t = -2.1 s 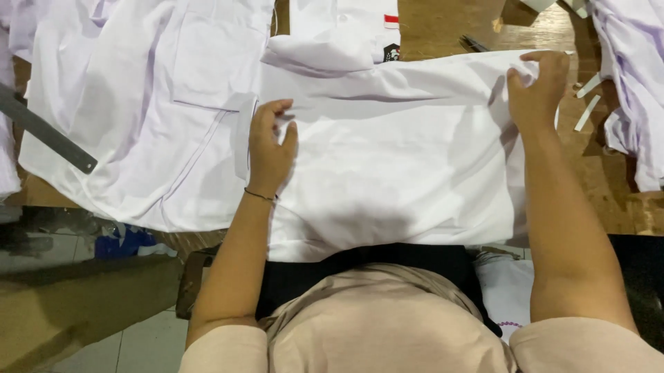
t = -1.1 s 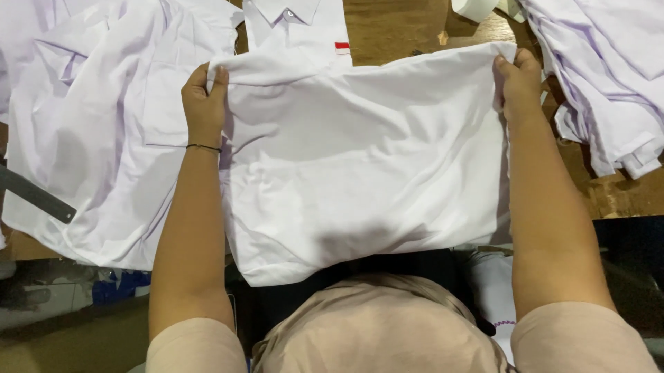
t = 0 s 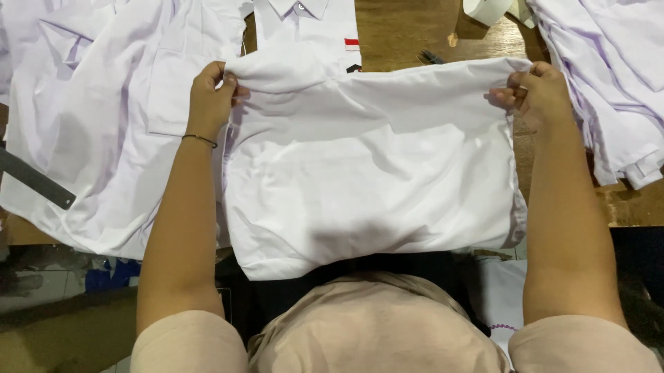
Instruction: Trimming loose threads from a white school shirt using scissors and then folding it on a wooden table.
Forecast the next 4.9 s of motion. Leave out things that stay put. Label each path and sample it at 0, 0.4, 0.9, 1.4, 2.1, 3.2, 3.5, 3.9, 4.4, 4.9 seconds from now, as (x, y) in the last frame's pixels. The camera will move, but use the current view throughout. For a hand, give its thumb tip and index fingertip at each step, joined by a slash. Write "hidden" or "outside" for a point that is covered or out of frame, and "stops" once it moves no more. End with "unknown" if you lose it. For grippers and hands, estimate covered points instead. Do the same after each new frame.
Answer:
white short-sleeved school shirt: (373, 166) (371, 178) (373, 181) (374, 181) (372, 182) (372, 184) (375, 182) (374, 180) (369, 178) (374, 182)
left hand: (229, 76)/(238, 78) (225, 139)/(238, 144) (231, 119)/(220, 146) (226, 122)/(218, 140) (226, 123)/(222, 136) (344, 145)/(336, 121) stops
right hand: (511, 79)/(514, 72) (523, 90)/(520, 112) (501, 113)/(514, 117) (511, 122)/(511, 118) (510, 106)/(516, 122) (455, 125)/(464, 110) (405, 137)/(414, 125) (418, 127)/(420, 129) (440, 84)/(436, 62) (422, 158)/(439, 131)

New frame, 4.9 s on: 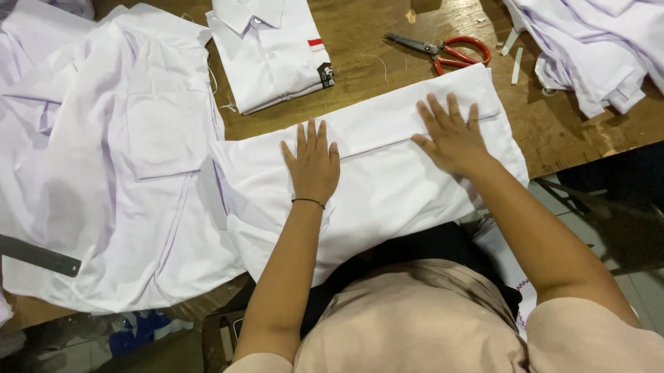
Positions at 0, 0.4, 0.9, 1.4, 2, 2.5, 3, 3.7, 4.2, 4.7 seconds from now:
left hand: (333, 144)/(322, 124) (335, 143)/(325, 124) (400, 149)/(402, 133) (414, 137)/(413, 127) (414, 125)/(411, 127) (414, 125)/(412, 129) (416, 128)/(413, 130) (420, 135)/(419, 139) (417, 136)/(416, 137) (400, 131)/(401, 118)
right hand: (411, 135)/(421, 105) (429, 139)/(426, 128) (422, 132)/(427, 127) (466, 95)/(460, 104) (429, 129)/(432, 127) (427, 124)/(430, 126) (423, 124)/(425, 127) (504, 25)/(503, 33) (457, 63)/(447, 66) (476, 64)/(466, 68)

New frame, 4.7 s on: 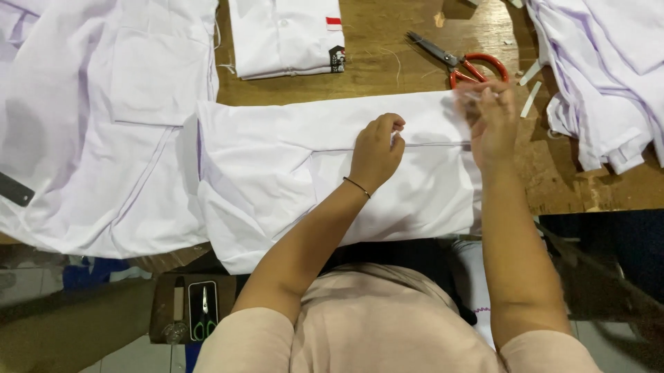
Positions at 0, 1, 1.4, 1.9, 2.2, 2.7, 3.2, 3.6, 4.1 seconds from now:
white short-sleeved school shirt: (344, 174) (354, 175) (354, 176) (359, 173) (357, 173) stops
left hand: (395, 139)/(399, 126) (208, 100)/(195, 121) (193, 104)/(189, 117) (180, 128)/(208, 110) (192, 121)/(208, 109) (189, 112)/(202, 105) (185, 121)/(205, 108) (185, 112)/(202, 99) (187, 110)/(193, 105)
right hand: (487, 90)/(476, 91) (435, 87)/(449, 99) (453, 78)/(466, 86) (491, 101)/(503, 97) (483, 109)/(498, 103) (498, 93)/(505, 88) (495, 98)/(515, 79) (499, 92)/(507, 81) (489, 95)/(501, 102)

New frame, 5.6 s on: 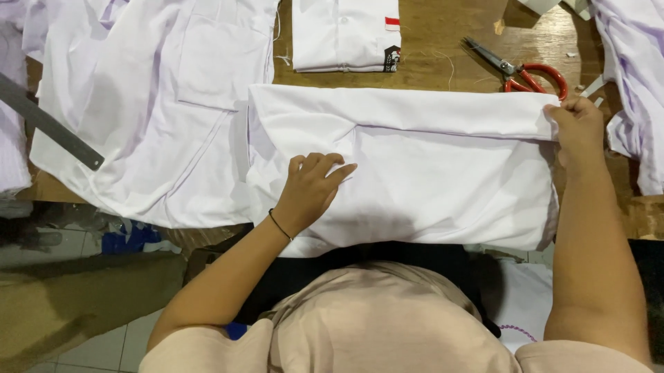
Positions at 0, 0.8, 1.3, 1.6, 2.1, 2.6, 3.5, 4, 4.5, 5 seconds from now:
white short-sleeved school shirt: (403, 168) (405, 171) (401, 171) (400, 171) (399, 170) (394, 172) (401, 145) (409, 151) stops
left hand: (330, 178)/(351, 168) (334, 176)/(327, 176) (298, 206)/(320, 193) (292, 207)/(316, 196) (285, 163)/(287, 150) (259, 73)/(249, 82) (269, 48)/(246, 59) (334, 124)/(331, 92) (292, 149)/(309, 146) (289, 129)/(286, 141)
right hand: (546, 109)/(563, 114) (334, 196)/(353, 181) (362, 182)/(354, 177) (360, 186)/(349, 184) (397, 181)/(399, 180) (517, 89)/(516, 87) (542, 48)/(562, 81) (468, 111)/(475, 81) (400, 145)/(390, 135) (362, 137)/(355, 134)

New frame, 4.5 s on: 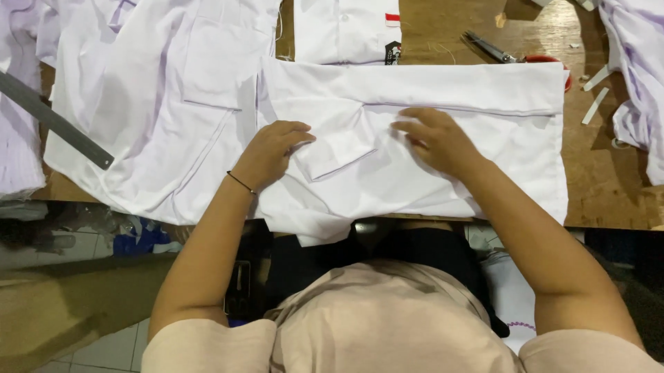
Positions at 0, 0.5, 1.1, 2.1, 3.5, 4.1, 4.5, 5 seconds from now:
left hand: (297, 144)/(313, 141) (293, 124)/(290, 136) (291, 101)/(285, 113) (336, 113)/(340, 89) (304, 121)/(304, 102) (288, 229)/(263, 220) (261, 214)/(269, 227) (312, 255)/(298, 234)
right hand: (403, 137)/(393, 128) (366, 130)/(358, 128) (364, 111)/(372, 86) (357, 123)/(360, 119) (378, 140)/(385, 113) (466, 226)/(463, 210) (484, 222)/(481, 222) (521, 226)/(525, 218)

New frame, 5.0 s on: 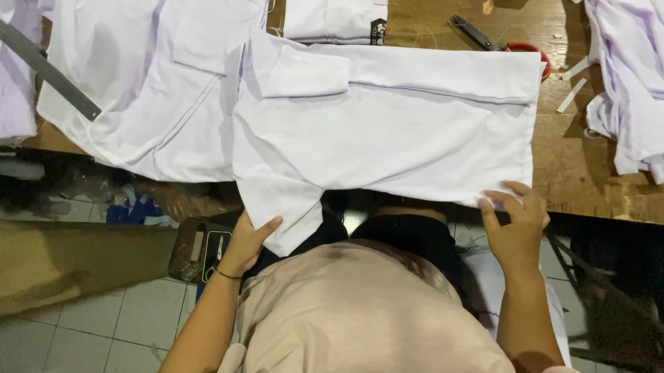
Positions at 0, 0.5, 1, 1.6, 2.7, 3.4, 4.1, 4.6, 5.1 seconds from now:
left hand: (280, 216)/(271, 198) (263, 229)/(274, 216) (276, 232)/(277, 218) (264, 221)/(267, 225) (287, 182)/(287, 184) (210, 205)/(213, 190) (212, 153)/(183, 129) (200, 153)/(158, 130) (201, 148)/(172, 123)
right hand: (482, 202)/(486, 195) (499, 207)/(508, 193) (324, 236)/(326, 210) (323, 209)/(321, 211) (339, 232)/(326, 227) stops

